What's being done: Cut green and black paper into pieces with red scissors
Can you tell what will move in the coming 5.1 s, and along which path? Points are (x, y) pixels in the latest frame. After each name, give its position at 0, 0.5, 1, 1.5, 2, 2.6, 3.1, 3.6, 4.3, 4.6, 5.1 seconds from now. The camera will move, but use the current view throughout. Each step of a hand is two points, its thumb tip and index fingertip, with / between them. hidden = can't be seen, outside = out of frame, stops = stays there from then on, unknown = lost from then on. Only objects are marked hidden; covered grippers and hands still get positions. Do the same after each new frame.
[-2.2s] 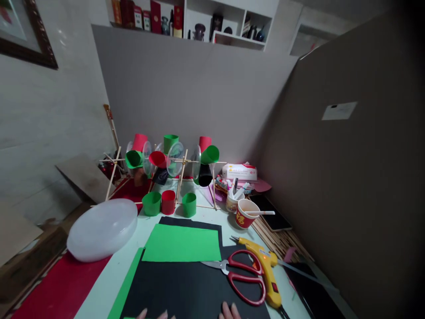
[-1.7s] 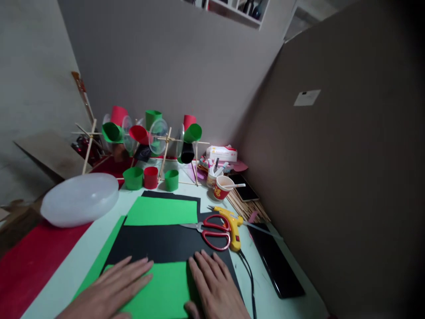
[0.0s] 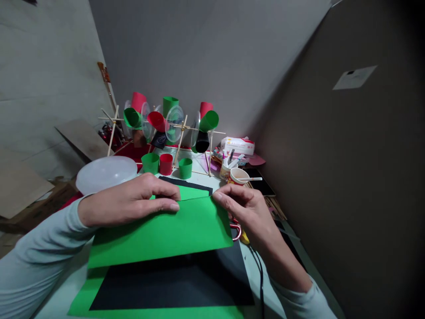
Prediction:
folded green paper: (163, 232) (167, 209) (188, 177) (142, 192) (126, 186) (112, 184) (127, 189) (130, 190) (132, 191) (133, 193) (135, 194)
red-handled scissors: (235, 232) (235, 232) (235, 232) (235, 232) (211, 216) (177, 229) (186, 225) stops
left hand: (183, 206)/(167, 215) (160, 184)/(151, 194) (151, 169)/(170, 171) (160, 199)/(155, 182) (142, 189)/(137, 170) (136, 186)/(132, 173) (150, 195)/(140, 173) (155, 195)/(144, 175) (155, 196)/(145, 176) (155, 196)/(147, 177) (156, 197)/(152, 182)
right hand: (213, 194)/(216, 205) (216, 188)/(218, 198) (230, 186)/(225, 193) (223, 211)/(219, 210) (228, 221)/(221, 215) (186, 250)/(185, 232) (184, 251)/(187, 237) (184, 250)/(188, 240) (180, 243)/(184, 241) (182, 245)/(189, 246) (184, 237)/(187, 250)

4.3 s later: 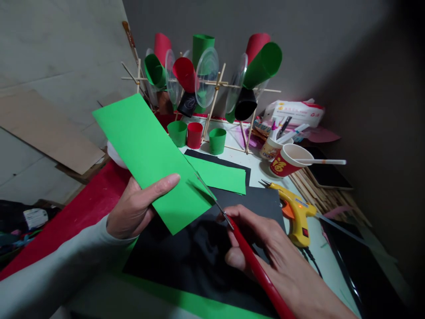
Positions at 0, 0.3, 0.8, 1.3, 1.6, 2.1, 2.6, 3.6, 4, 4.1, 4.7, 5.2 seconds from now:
folded green paper: (153, 163) (154, 165) (157, 166) (163, 172) (164, 173) (169, 179) (173, 184) (179, 193) (179, 194) (179, 191) (114, 133) (106, 142)
red-handled scissors: (240, 239) (238, 237) (238, 237) (239, 238) (240, 238) (239, 243) (241, 242) (239, 243) (239, 244) (243, 239) (243, 282) outside
left hand: (182, 171)/(169, 145) (182, 172)/(172, 147) (183, 174)/(178, 154) (188, 177)/(182, 156) (189, 179)/(182, 157) (195, 187)/(191, 166) (196, 192)/(191, 167) (202, 203)/(200, 197) (203, 205)/(202, 198) (201, 200)/(201, 186) (152, 149)/(145, 127) (145, 144)/(140, 137)
right hand: (218, 243)/(221, 237) (218, 241)/(226, 242) (222, 234)/(224, 250) (218, 241)/(224, 241) (220, 237)/(231, 258) (216, 244)/(219, 242) (217, 239)/(221, 255) (212, 242)/(219, 248) (212, 239)/(229, 257) (217, 236)/(236, 253) (241, 299)/(241, 274) outside

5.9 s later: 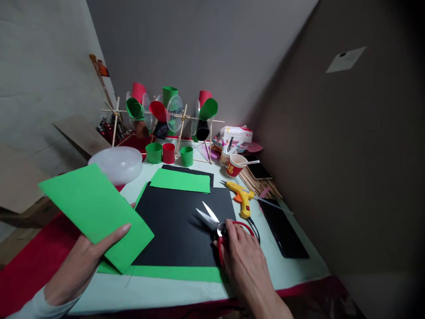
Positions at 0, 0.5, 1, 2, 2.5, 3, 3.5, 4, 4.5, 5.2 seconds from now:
folded green paper: (98, 214) (102, 216) (118, 184) (179, 206) (183, 209) (175, 180) (161, 164) (160, 171) (141, 162) (131, 160)
red-handled scissors: (224, 235) (219, 227) (206, 212) (211, 214) (211, 214) (211, 214) (211, 214) (211, 214) (204, 211) (210, 199)
left hand: (133, 222)/(131, 207) (134, 222)/(131, 228) (135, 193)/(141, 184) (181, 230)/(194, 205) (180, 233)/(188, 217) (135, 150)/(108, 126) (163, 174)/(163, 171) (166, 179)/(165, 181) (148, 167)/(145, 169) (141, 167)/(136, 170)
right hand: (221, 238)/(224, 222) (217, 232)/(216, 217) (213, 215)/(208, 204) (196, 183)/(197, 190) (212, 170)/(213, 180) (219, 185)/(207, 180) (197, 190)/(198, 177) (190, 189)/(190, 196) (211, 221)/(204, 217) (204, 217)/(199, 195)

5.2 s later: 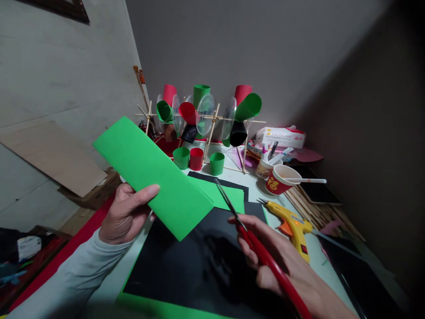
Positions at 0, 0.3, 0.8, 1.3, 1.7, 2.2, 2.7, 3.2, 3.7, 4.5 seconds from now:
folded green paper: (154, 176) (164, 181) (168, 182) (173, 185) (174, 186) (175, 188) (178, 189) (182, 194) (179, 192) (173, 196)
red-handled scissors: (256, 244) (251, 253) (252, 256) (251, 257) (250, 256) (251, 255) (252, 255) (251, 255) (258, 252) (260, 258)
left hand: (165, 188)/(159, 187) (176, 195)/(172, 190) (178, 198)/(175, 193) (184, 202)/(183, 197) (185, 200)/(184, 198) (187, 201)/(185, 198) (189, 202)/(187, 200) (191, 205)/(189, 207) (186, 202)/(186, 196) (173, 193)/(182, 175)
right hand: (247, 274)/(235, 225) (236, 279)/(232, 245) (235, 281)/(233, 245) (232, 276)/(231, 247) (233, 260)/(235, 251) (236, 257)/(235, 253) (238, 255)/(235, 255) (234, 253)/(237, 258) (237, 244)/(242, 252) (245, 253)/(250, 257)

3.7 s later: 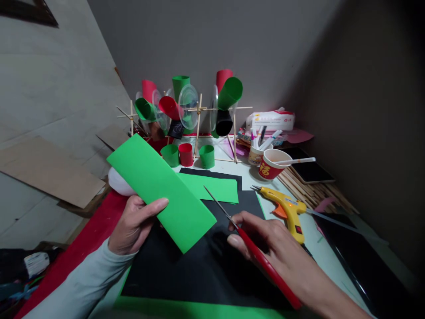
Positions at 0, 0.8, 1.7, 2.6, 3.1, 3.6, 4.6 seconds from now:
folded green paper: (161, 191) (154, 195) (242, 181) (172, 255) (130, 307) (144, 225) (154, 172)
red-handled scissors: (246, 239) (249, 242) (337, 185) (221, 295) outside (243, 220) (235, 242)
large green paper sheet: (189, 308) (189, 308) (189, 308) outside (261, 217) stops
left hand: (170, 200)/(170, 194) (151, 193)/(163, 172) (176, 193)/(184, 191) outside/(198, 300) unknown
right hand: (225, 235)/(232, 241) (234, 242)/(241, 245) (299, 182)/(318, 165) (224, 286)/(211, 282) outside (205, 227)/(227, 199) (237, 233)/(210, 255)

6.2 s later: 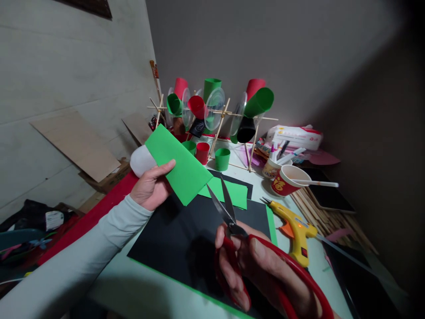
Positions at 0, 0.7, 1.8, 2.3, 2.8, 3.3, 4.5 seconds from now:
folded green paper: (178, 164) (179, 165) (181, 166) (178, 164) (184, 169) (182, 171) (194, 185)
left hand: (176, 162)/(180, 151) (178, 162)/(179, 155) (183, 166)/(185, 158) (179, 162)/(180, 155) (185, 169)/(187, 163) (191, 174)/(191, 168) (200, 190)/(203, 181)
right hand: (247, 235)/(220, 247) (251, 233)/(225, 247) (247, 233)/(222, 247) (245, 235)/(221, 249) (247, 228)/(222, 245) (246, 228)/(226, 248) (246, 224)/(236, 234)

